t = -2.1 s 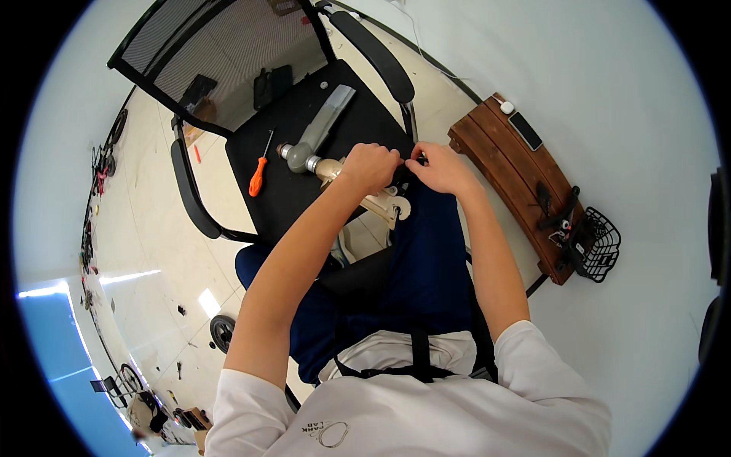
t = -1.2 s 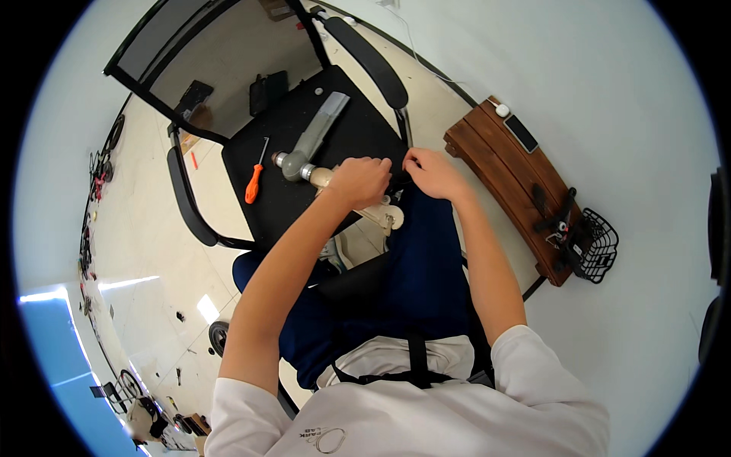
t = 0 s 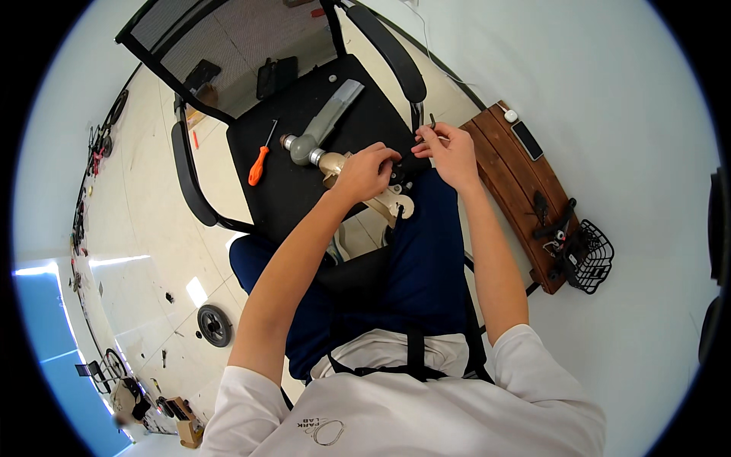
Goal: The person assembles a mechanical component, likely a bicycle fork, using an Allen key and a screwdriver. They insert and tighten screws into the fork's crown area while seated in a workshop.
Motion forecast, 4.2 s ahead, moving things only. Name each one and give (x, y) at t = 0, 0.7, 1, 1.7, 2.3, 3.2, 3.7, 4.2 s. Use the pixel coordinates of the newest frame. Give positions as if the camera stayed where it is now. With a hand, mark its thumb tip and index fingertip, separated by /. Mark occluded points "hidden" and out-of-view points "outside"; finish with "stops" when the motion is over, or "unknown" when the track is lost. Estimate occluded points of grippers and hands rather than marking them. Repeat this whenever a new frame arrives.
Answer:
black Allen key: (432, 128) (415, 146) (410, 134) (424, 136) (448, 118) (435, 78) (421, 75) (431, 100)
left hand: (392, 164)/(395, 161) (398, 169)/(404, 159) (399, 160)/(402, 154) (406, 164)/(406, 156) (413, 164)/(404, 158) (320, 81)/(316, 83) (332, 66)/(326, 64) (397, 138)/(396, 135)
right hand: (423, 127)/(418, 134) (407, 152)/(406, 145) (402, 148)/(402, 136) (422, 143)/(419, 139) (442, 124)/(439, 120) (426, 85)/(424, 83) (415, 82)/(413, 80) (425, 111)/(425, 110)

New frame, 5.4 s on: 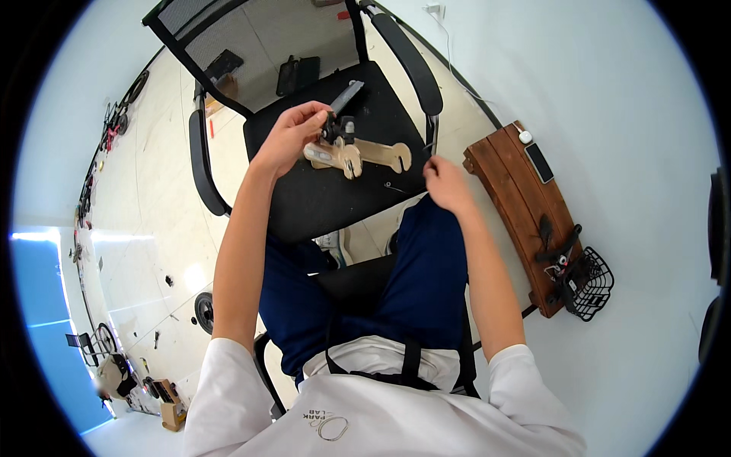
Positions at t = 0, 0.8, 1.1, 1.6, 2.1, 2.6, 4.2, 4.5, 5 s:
gold bicycle fork with grey frame stub and brake caliper: (326, 151) (334, 159) (341, 158) (342, 164) (338, 168) (339, 160) (315, 187) (314, 189) (323, 193)
black Allen key: (429, 154) (391, 161) (409, 137) (406, 132) (395, 131) (392, 138) (368, 131) (343, 144) (383, 132)
left hand: (324, 113)/(333, 117) (352, 138)/(356, 142) (368, 142)/(371, 143) (376, 173)/(376, 168) (369, 190)/(369, 180) (377, 167)/(375, 155) (324, 163)/(325, 151) (313, 160)/(317, 153) (354, 162)/(355, 154)
right hand: (424, 173)/(424, 171) (386, 166)/(392, 163) (401, 146)/(406, 147) (401, 141)/(405, 140) (391, 137)/(395, 136) (392, 144)/(393, 140) (361, 139)/(366, 141) (338, 147)/(343, 153) (383, 129)/(381, 141)

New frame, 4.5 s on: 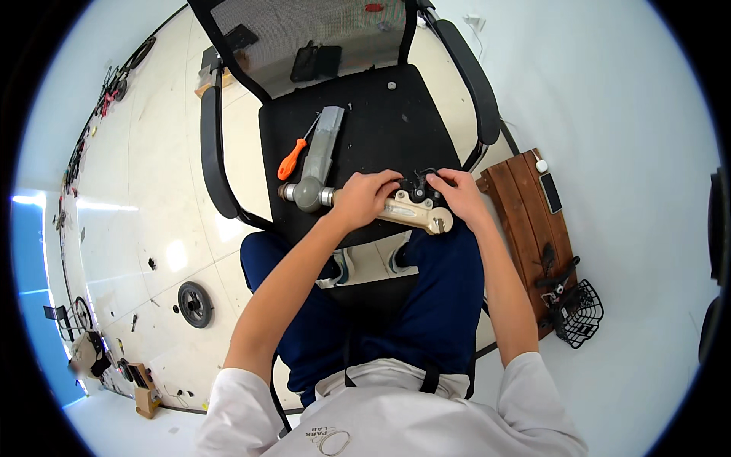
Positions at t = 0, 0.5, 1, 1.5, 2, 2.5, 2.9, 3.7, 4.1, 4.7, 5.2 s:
gold bicycle fork with grey frame stub and brake caliper: (353, 200) (407, 192) (450, 173) (392, 172) (336, 175) (319, 179) (309, 184) (305, 187) (309, 189) (329, 195) (320, 169)
black Allen key: (433, 173) (473, 165) (514, 184) (482, 173) (425, 169) (400, 172) (386, 177) (382, 181) (401, 186) (448, 227) (423, 147)
left hand: (397, 186)/(400, 177) (436, 193)/(439, 184) (468, 190)/(468, 173) (432, 190)/(424, 171) (394, 185)/(386, 171) (372, 189)/(362, 177) (361, 192)/(349, 188) (353, 200)/(343, 194) (361, 211)/(351, 202) (388, 202)/(377, 184) (373, 157)/(361, 140)
right hand: (428, 176)/(428, 181) (475, 163)/(468, 174) (507, 164)/(505, 174) (483, 169)/(490, 183) (425, 161)/(434, 171) (399, 169)/(407, 173) (388, 177)/(393, 173) (387, 187)/(385, 183) (407, 199)/(415, 196) (440, 202)/(440, 195) (427, 130)/(427, 132)

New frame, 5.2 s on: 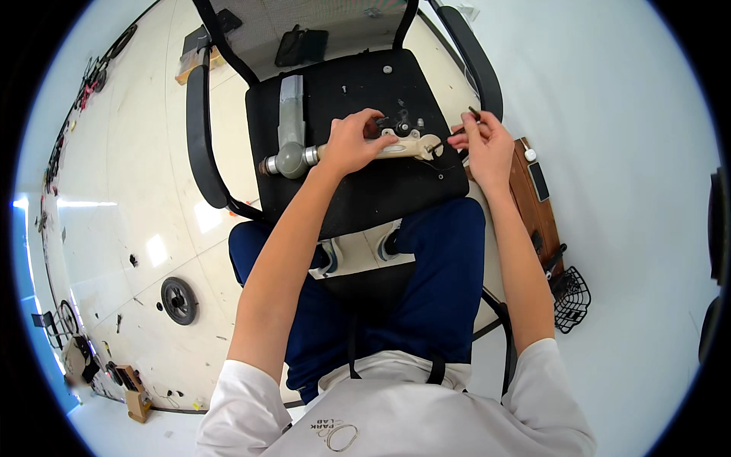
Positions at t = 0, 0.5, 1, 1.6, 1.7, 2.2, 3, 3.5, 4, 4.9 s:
gold bicycle fork with grey frame stub and brake caliper: (336, 152) (316, 144) (301, 140) (278, 155) (277, 156) (287, 145) (310, 124) (284, 139) (269, 147) (259, 158)
black Allen key: (457, 133) (410, 132) (375, 111) hidden hidden hidden (381, 92) (349, 115) hidden hidden
left hand: (397, 141)/(382, 121) (368, 125)/(357, 111) (348, 115)/(340, 107) (314, 130)/(310, 123) (309, 131)/(307, 128) (307, 116)/(311, 115) (353, 102)/(347, 98) (325, 119)/(316, 116) (295, 127)/(293, 125) (274, 143)/(274, 141)
right hand: (464, 116)/(460, 117) (405, 129)/(407, 130) (374, 107)/(381, 115) (338, 126)/(351, 129) (334, 128)/(348, 129) (335, 107)/(348, 110) (378, 88)/(385, 101) (345, 112)/(358, 123) (318, 120)/(333, 128) (297, 136)/(309, 146)

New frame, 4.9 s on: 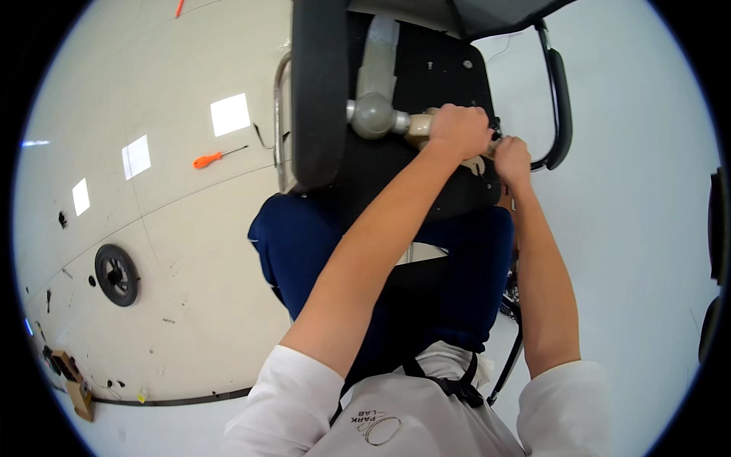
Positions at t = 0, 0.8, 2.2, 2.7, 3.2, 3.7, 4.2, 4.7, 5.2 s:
gold bicycle fork with grey frame stub and brake caliper: (424, 129) (430, 126) (463, 120) (480, 118) (484, 114) (506, 119) (516, 118) (527, 121) (472, 117)
black Allen key: hidden hidden (532, 148) (543, 141) (543, 135) (558, 148) (566, 144) (566, 138) (526, 129)
left hand: (490, 134)/(471, 124) (494, 130)/(477, 122) (525, 137)/(506, 126) (536, 133)/(518, 120) (539, 129)/(521, 116) (551, 139)/(536, 125) (556, 138)/(542, 124) (556, 131)/(548, 120) (518, 124)/(504, 127)
right hand: (503, 137)/(499, 151) (512, 134)/(508, 150) (531, 151)/(533, 157) (547, 139)/(544, 157) (544, 138)/(542, 144) (557, 150)/(568, 151) (566, 149)/(573, 143) (571, 135)/(564, 142) (528, 127)/(528, 135)

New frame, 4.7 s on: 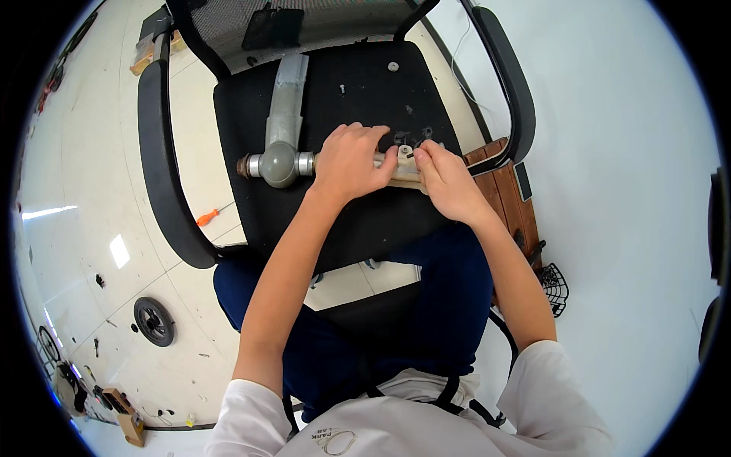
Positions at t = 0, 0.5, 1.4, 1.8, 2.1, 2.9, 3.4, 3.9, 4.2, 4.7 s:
gold bicycle fork with grey frame stub and brake caliper: (331, 166) (278, 187) (276, 193) (278, 192) (277, 193) (296, 181) (299, 176) (291, 177) (297, 178) (295, 169)
black Allen key: (415, 154) (345, 172) (332, 179) (338, 180) (334, 176) (402, 170) (342, 141) (377, 182) (406, 142) hidden
left hand: (393, 152)/(383, 141) (324, 175)/(316, 182) (316, 177)/(309, 185) (320, 178)/(313, 186) (318, 178)/(312, 186) (348, 169)/(337, 179) (349, 165)/(340, 168) (333, 158)/(329, 159) (340, 162)/(334, 164) (338, 158)/(332, 156)
right hand: (417, 148)/(421, 159) (341, 170)/(356, 176) (328, 174)/(342, 180) (333, 174)/(347, 178) (332, 174)/(346, 174) (429, 182)/(435, 184) (315, 125)/(311, 119) (391, 229)/(391, 224) (442, 126)/(435, 121) (340, 188)/(324, 182)

